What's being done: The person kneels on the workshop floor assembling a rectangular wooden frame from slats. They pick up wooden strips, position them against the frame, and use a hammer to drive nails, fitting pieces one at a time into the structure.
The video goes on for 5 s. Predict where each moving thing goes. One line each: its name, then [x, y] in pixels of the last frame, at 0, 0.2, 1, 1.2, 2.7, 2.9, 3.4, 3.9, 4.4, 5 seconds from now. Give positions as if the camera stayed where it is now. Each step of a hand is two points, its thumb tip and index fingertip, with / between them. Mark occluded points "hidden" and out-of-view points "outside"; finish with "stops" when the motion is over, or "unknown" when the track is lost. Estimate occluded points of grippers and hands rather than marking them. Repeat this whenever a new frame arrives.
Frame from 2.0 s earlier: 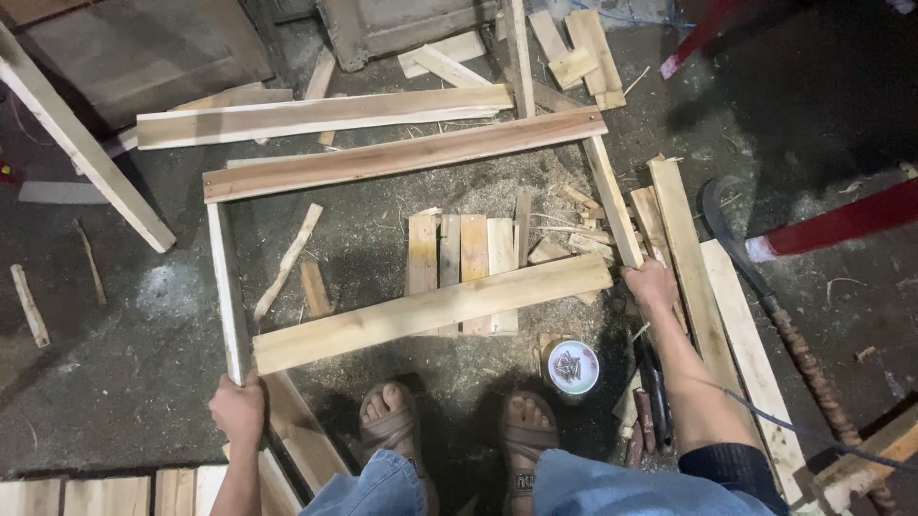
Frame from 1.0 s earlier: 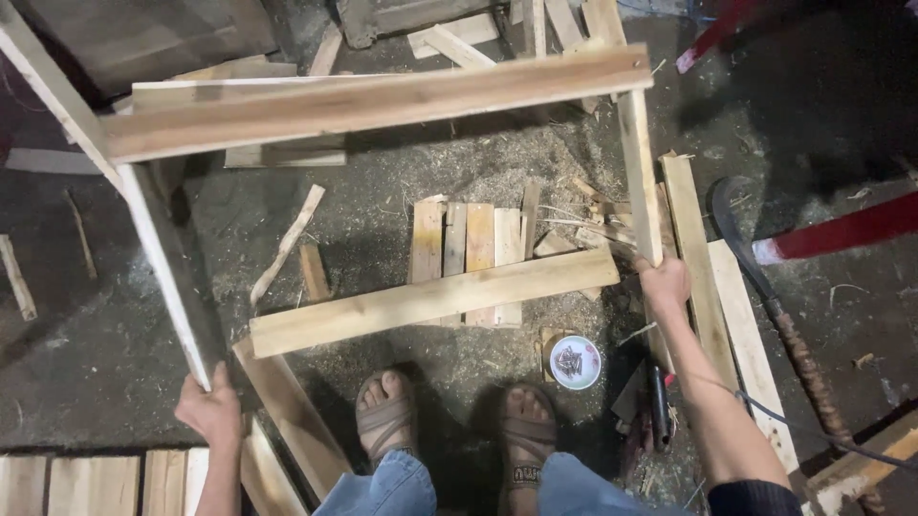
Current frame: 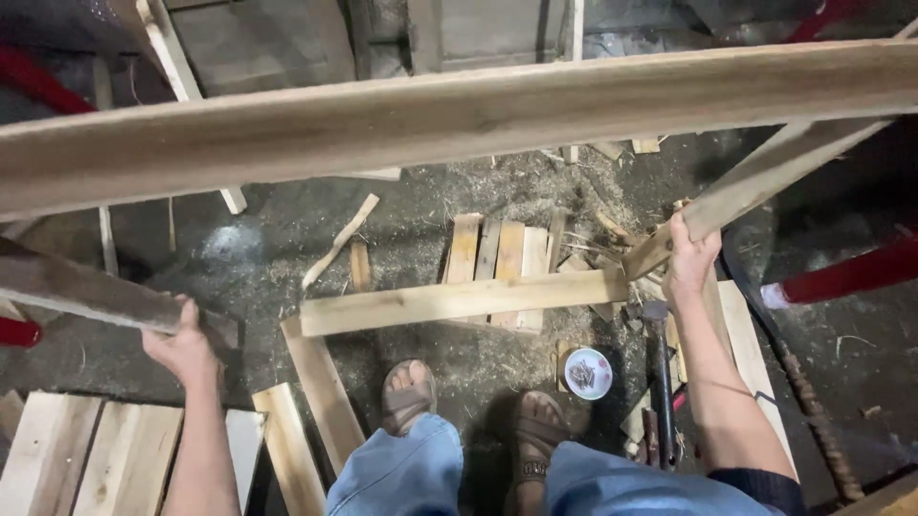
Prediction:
U-shaped wooden frame: [452, 118] [443, 153] [387, 184] [392, 195] [438, 188] [441, 187] [443, 202] [449, 210] [444, 215] [428, 202]
left hand: [191, 308]/[168, 299] [190, 314]/[164, 307] [90, 273]/[45, 270] [17, 298]/outside [18, 244]/outside [34, 261]/outside [64, 266]/[36, 261] [130, 277]/[97, 274] [170, 304]/[146, 309] [163, 290]/[148, 305]
right hand: [678, 219]/[690, 210] [668, 215]/[679, 201] [658, 230]/[671, 207] [677, 212]/[705, 205] [668, 222]/[678, 208] [670, 218]/[677, 206] [672, 224]/[680, 205] [657, 230]/[669, 210] [647, 237]/[668, 222] [657, 236]/[666, 238]

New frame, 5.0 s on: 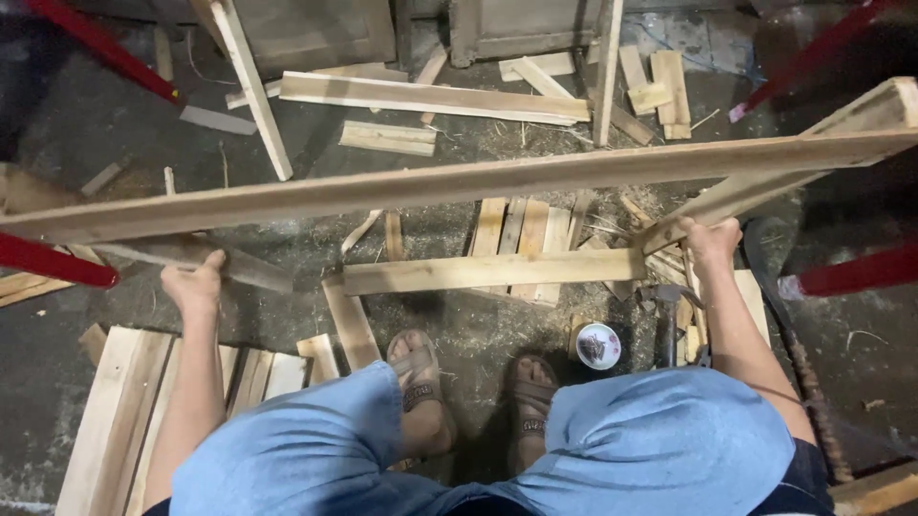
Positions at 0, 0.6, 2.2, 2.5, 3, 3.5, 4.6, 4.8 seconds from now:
U-shaped wooden frame: [459, 182] [462, 169] [456, 157] [463, 155] [461, 157] [465, 146] [451, 209] [396, 219]
left hand: [217, 256]/[204, 269] [213, 255]/[200, 269] [88, 226]/[57, 192] [89, 228]/[24, 175] [270, 186]/[223, 125] [277, 179]/[273, 126] [301, 195]/[269, 177] [307, 202]/[272, 184]
right hand: [684, 223]/[694, 225] [676, 217]/[702, 204] [677, 220]/[688, 220] [678, 217]/[688, 221] [675, 214]/[687, 221] [651, 246]/[664, 245] [552, 113]/[567, 80] [542, 107]/[558, 79]

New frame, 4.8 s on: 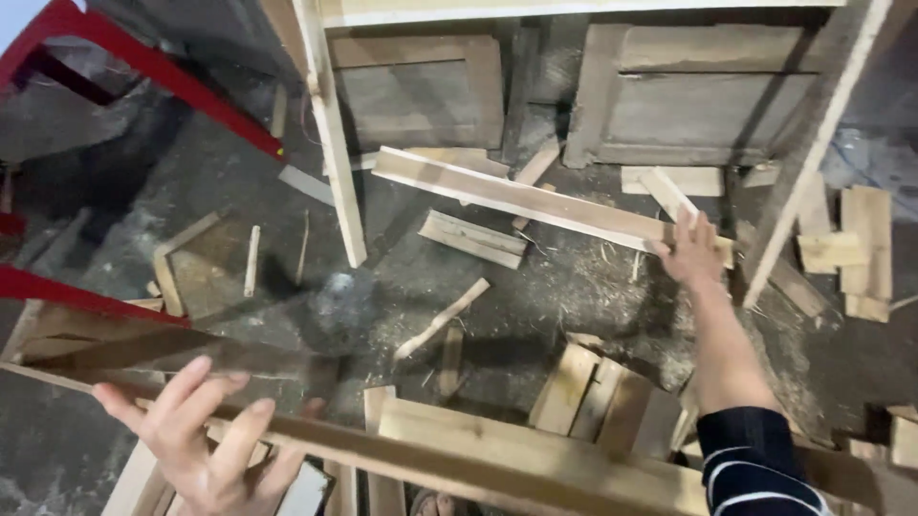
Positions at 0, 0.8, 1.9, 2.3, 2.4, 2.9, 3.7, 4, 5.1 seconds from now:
U-shaped wooden frame: [416, 464] [526, 391] [601, 426] [587, 370] [568, 385] [471, 406] [509, 318] [526, 286] [509, 279]
long brown slat with pale edges: [545, 206] [546, 277] [536, 380] [536, 389] [539, 388] [524, 380] [508, 371] [517, 370] [503, 371]
left hand: [315, 415]/[272, 407] [345, 353]/[312, 334] [304, 391]/[297, 374] [315, 368]/[295, 344] [324, 381]/[296, 339] [331, 391]/[304, 355] [252, 347]/[238, 341] [262, 331]/[248, 345] [231, 344]/[227, 341]
right hand: [653, 241]/[681, 210] [690, 340]/[707, 331] [754, 430]/[762, 444] [732, 436]/[751, 434] [737, 435]/[748, 416] [739, 441]/[763, 421] [742, 433]/[756, 411] [751, 429]/[772, 397] [758, 430]/[790, 417]

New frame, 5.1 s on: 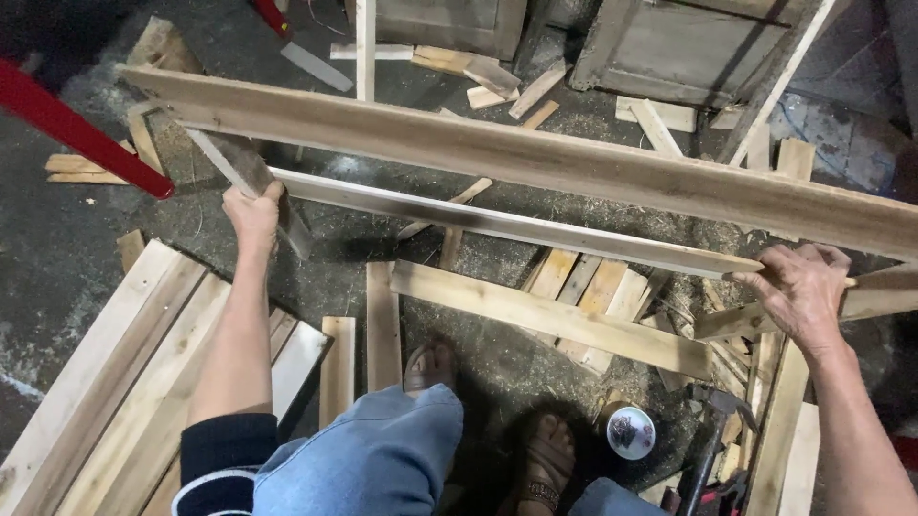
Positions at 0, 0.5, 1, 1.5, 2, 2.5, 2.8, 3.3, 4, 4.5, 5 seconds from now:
U-shaped wooden frame: [538, 161] [583, 199] [572, 183] [536, 155] [575, 174] [573, 177] [561, 161] [535, 151] [593, 170] [574, 161] [595, 187]
long brown slat with pale edges: [531, 231] [536, 237] [531, 234] [539, 233] [529, 233] [539, 243] [559, 241] [544, 232] [553, 231] [557, 240] [569, 240]
left hand: [275, 188]/[269, 187] [271, 195]/[251, 197] [273, 197]/[260, 205] [293, 191]/[277, 177] [280, 190]/[262, 205] [288, 198]/[274, 190] [293, 184]/[280, 189] [308, 183]/[289, 166] [300, 184]/[289, 195] [307, 194]/[296, 190] [307, 194]/[293, 200]
right hand: [731, 280]/[755, 273] [728, 286]/[740, 257] [560, 248]/[588, 249] [571, 246]/[599, 247] [566, 241]/[589, 245] [566, 247]/[589, 246] [579, 252]/[596, 247] [582, 247]/[605, 251] [584, 240]/[607, 247] [583, 245]/[604, 247] [585, 238]/[608, 243]

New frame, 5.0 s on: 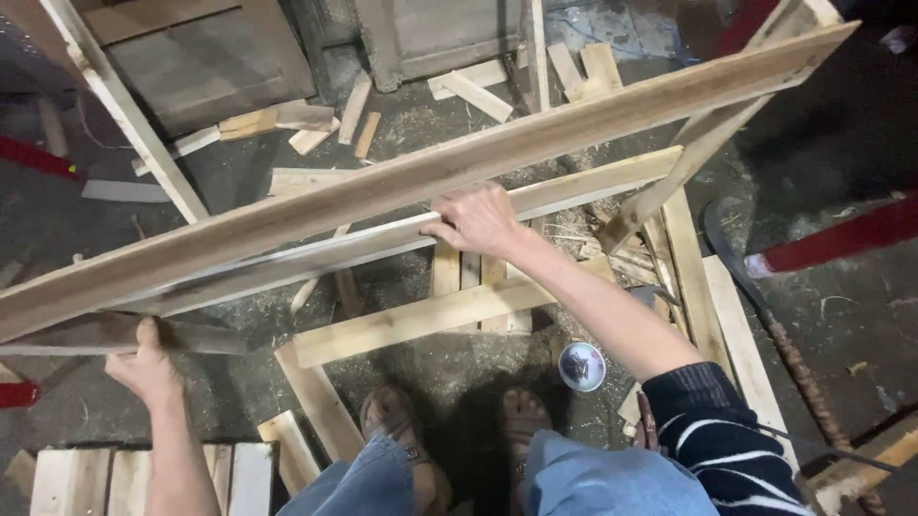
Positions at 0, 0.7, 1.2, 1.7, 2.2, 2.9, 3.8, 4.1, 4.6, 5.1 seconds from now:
U-shaped wooden frame: [430, 169] [404, 195] [408, 175] [400, 225] [398, 211] [443, 164] stops
long brown slat with pale edges: [416, 232] [426, 240] [414, 234] [347, 227] [289, 222] [398, 211] stops
left hand: [147, 322]/[137, 335] [142, 334]/[117, 317] [140, 331]/[121, 319] [147, 332]/[135, 331] [148, 328]/[138, 328] [158, 321]/[135, 307] [156, 324]/[138, 312] [155, 323]/[135, 310] [149, 321]/[137, 316] [150, 324]/[124, 327]
right hand: [421, 225]/[449, 217] [414, 228]/[463, 240] [413, 231]/[429, 223] [438, 205]/[445, 208] [473, 224]/[478, 221] [647, 194]/[680, 193] [653, 194]/[665, 196] stops

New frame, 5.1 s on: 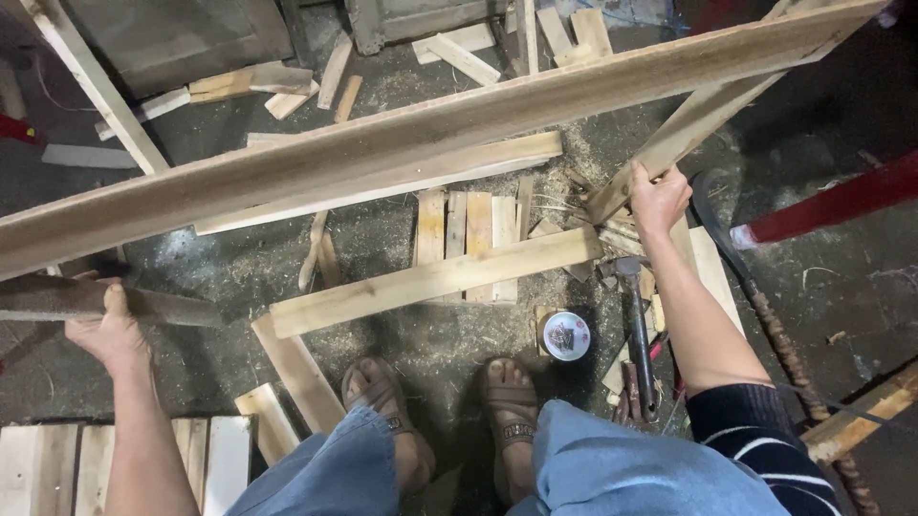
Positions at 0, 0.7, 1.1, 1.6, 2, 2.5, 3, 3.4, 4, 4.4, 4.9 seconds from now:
U-shaped wooden frame: [423, 130] [428, 128] [428, 124] [430, 123] [425, 126] [388, 102] [373, 113] [390, 121] [421, 97] [433, 84] [445, 79]
left hand: [115, 288]/[87, 290] [114, 286]/[94, 289] [117, 287]/[98, 274] [114, 283]/[99, 275] [120, 284]/[102, 281] outside outside outside [157, 127]/[118, 135] [142, 129]/[124, 118] [151, 149]/[162, 152]
right hand: [639, 167]/[651, 171] [639, 165]/[651, 168] [638, 167]/[650, 165] [634, 168]/[643, 177] [635, 168]/[645, 173] [625, 157]/[643, 171] [623, 161]/[637, 174] [622, 166]/[636, 173] [621, 183]/[635, 177] [692, 295]/[711, 284] [656, 330]/[701, 327]

